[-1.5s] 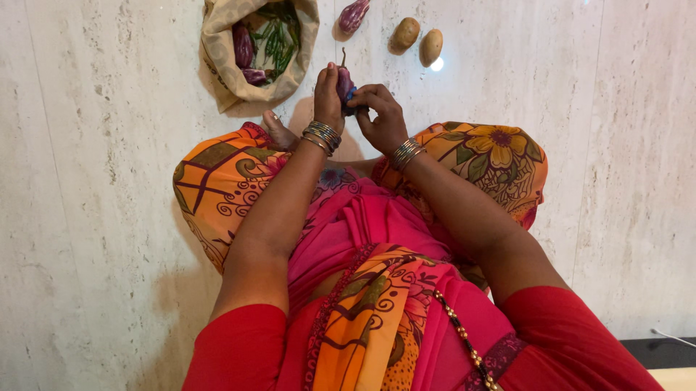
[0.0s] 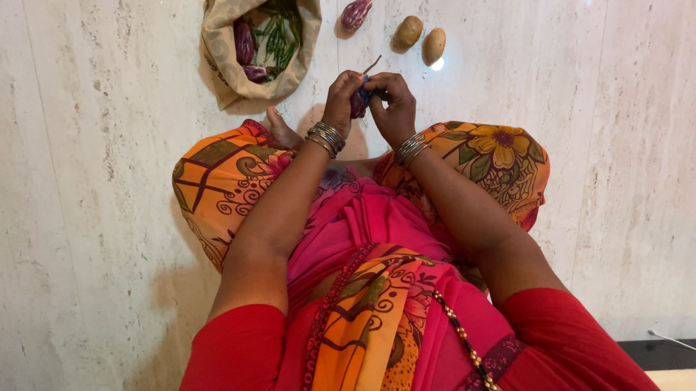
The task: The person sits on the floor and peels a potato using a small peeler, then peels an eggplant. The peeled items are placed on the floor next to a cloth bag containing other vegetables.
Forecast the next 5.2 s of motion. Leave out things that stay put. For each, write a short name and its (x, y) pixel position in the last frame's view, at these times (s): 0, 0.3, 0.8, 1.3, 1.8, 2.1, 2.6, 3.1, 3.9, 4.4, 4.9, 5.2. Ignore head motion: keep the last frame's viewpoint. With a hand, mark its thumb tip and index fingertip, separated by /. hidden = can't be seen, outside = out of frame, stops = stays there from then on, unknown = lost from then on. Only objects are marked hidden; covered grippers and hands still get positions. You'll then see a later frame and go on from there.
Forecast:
small purple eggplant with long stem: (357, 99) (343, 88) (356, 99) (339, 89) (355, 98) (344, 90) (350, 91) (343, 88) (352, 95) (348, 87) (353, 93) (345, 87)
small blue peeler: (368, 88) (351, 96) (368, 88) (345, 100) (367, 87) (355, 96) (359, 90) (352, 96) (362, 89) (355, 95) (363, 90) (353, 97)
left hand: (359, 74)/(362, 82) (339, 66)/(346, 73) (355, 73)/(357, 85) (331, 62)/(344, 71) (351, 68)/(359, 79) (336, 65)/(350, 73) (343, 67)/(356, 74) (334, 68)/(343, 69) (345, 69)/(351, 76) (338, 62)/(348, 76) (345, 65)/(353, 76) (331, 66)/(342, 75)
right hand: (373, 94)/(370, 85) (360, 110)/(353, 103) (371, 91)/(369, 81) (357, 112)/(348, 106) (372, 92)/(368, 83) (364, 104)/(357, 96) (366, 98)/(361, 88) (362, 107)/(354, 99) (369, 99)/(364, 91) (365, 106)/(358, 98) (371, 97)/(366, 89) (361, 107)/(354, 101)

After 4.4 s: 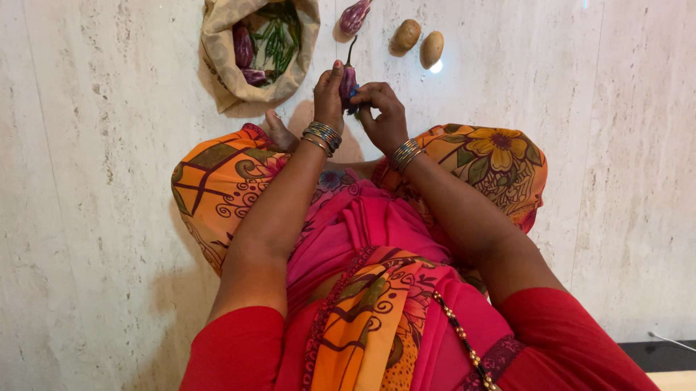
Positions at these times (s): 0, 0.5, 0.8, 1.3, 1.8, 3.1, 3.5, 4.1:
small purple eggplant with long stem: (347, 87) (352, 94) (344, 87) (362, 98) (345, 83) (351, 87) (365, 99) (350, 90)
small blue peeler: (355, 96) (362, 91) (352, 97) (372, 86) (351, 96) (358, 94) (374, 85) (355, 96)
left hand: (337, 63)/(347, 76) (344, 66)/(352, 77) (330, 66)/(341, 76) (360, 74)/(365, 88) (331, 64)/(348, 71) (348, 67)/(354, 73) (363, 77)/(371, 83) (346, 68)/(349, 81)
right hand: (364, 106)/(357, 99) (371, 97)/(366, 89) (361, 108)/(353, 101) (375, 91)/(373, 81) (359, 109)/(351, 103) (364, 101)/(359, 93) (378, 88)/(376, 78) (363, 105)/(357, 97)

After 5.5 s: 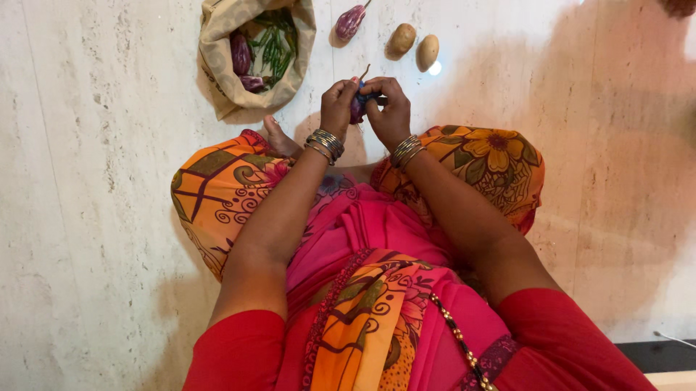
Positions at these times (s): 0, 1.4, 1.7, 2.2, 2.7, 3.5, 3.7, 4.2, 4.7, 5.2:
small purple eggplant with long stem: (356, 105) (343, 97) (349, 103) (340, 95) (355, 106) (353, 105) (355, 106) (339, 98) (353, 105) (342, 95)
small blue peeler: (364, 95) (345, 107) (360, 97) (345, 107) (362, 96) (358, 92) (361, 92) (345, 103) (361, 94) (348, 102)
left hand: (353, 80)/(359, 90) (341, 75)/(339, 80) (349, 79)/(350, 90) (330, 71)/(338, 80) (352, 79)/(356, 93) (348, 79)/(352, 92) (350, 81)/(356, 93) (333, 75)/(337, 84) (347, 82)/(354, 90) (335, 76)/(340, 85)
right hand: (370, 98)/(365, 90) (355, 116)/(348, 111) (366, 102)/(361, 94) (355, 117)/(347, 112) (368, 100)/(362, 92) (365, 103)/(360, 95) (368, 101)/(363, 94) (355, 115)/(347, 108) (368, 102)/(363, 94) (358, 113)/(350, 108)

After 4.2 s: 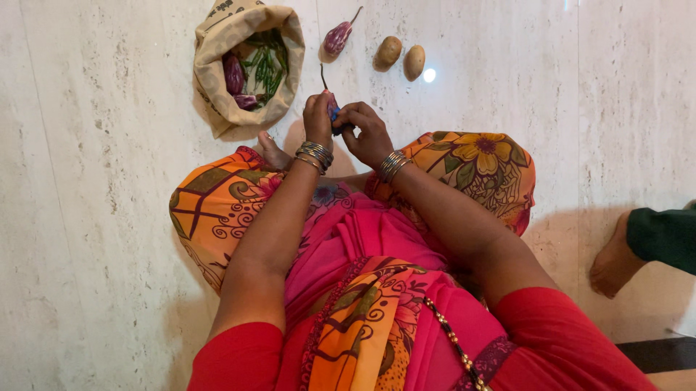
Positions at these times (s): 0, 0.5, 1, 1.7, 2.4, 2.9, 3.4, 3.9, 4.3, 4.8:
small purple eggplant with long stem: (332, 112) (346, 118) (334, 109) (337, 112) (347, 123) (336, 114) (345, 123) (336, 114) (345, 118) (343, 119)
small blue peeler: (336, 116) (352, 107) (339, 115) (342, 113) (354, 108) (342, 118) (353, 110) (342, 118) (351, 113) (349, 115)
left hand: (325, 91)/(330, 99) (339, 97)/(346, 104) (327, 91)/(333, 99) (329, 94)/(335, 106) (342, 97)/(348, 112) (327, 93)/(336, 107) (340, 97)/(346, 110) (330, 93)/(337, 106) (340, 95)/(346, 108) (336, 99)/(344, 107)
right hand: (347, 127)/(339, 121) (359, 115)/(354, 107) (349, 126)/(341, 121) (352, 122)/(345, 116) (360, 111)/(356, 104) (351, 126)/(344, 118) (358, 116)/(352, 108) (351, 125)/(344, 119) (355, 119)/(349, 111) (355, 120)/(349, 111)

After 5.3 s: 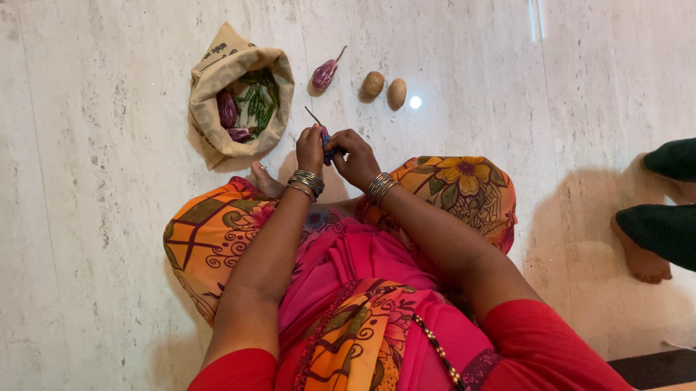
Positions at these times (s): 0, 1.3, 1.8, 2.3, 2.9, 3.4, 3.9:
small blue peeler: (328, 148) (337, 139) (337, 141) (329, 146) (339, 136) (323, 148) (336, 141)
right hand: (338, 153)/(330, 146) (342, 144)/(336, 137) (342, 145)/(335, 138) (339, 152)/(331, 141) (344, 139)/(338, 129) (332, 155)/(323, 146) (342, 142)/(334, 133)

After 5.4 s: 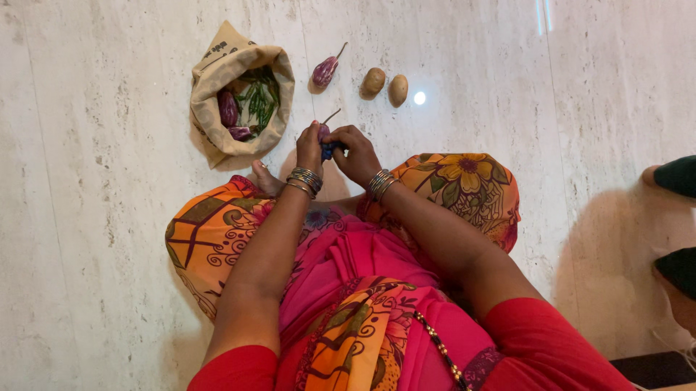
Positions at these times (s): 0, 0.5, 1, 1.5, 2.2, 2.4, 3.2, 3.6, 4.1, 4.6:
small blue peeler: (328, 149) (334, 142) (333, 141) (323, 152) (336, 140) (324, 151) (334, 140) (323, 151) (338, 136) (327, 148)
right hand: (337, 149)/(328, 139) (341, 146)/(332, 137) (341, 142)/(332, 134) (333, 154)/(323, 146) (341, 143)/(333, 133) (334, 155)/(324, 146) (339, 142)/(335, 132) (330, 157)/(323, 149) (343, 139)/(339, 129) (333, 154)/(327, 146)

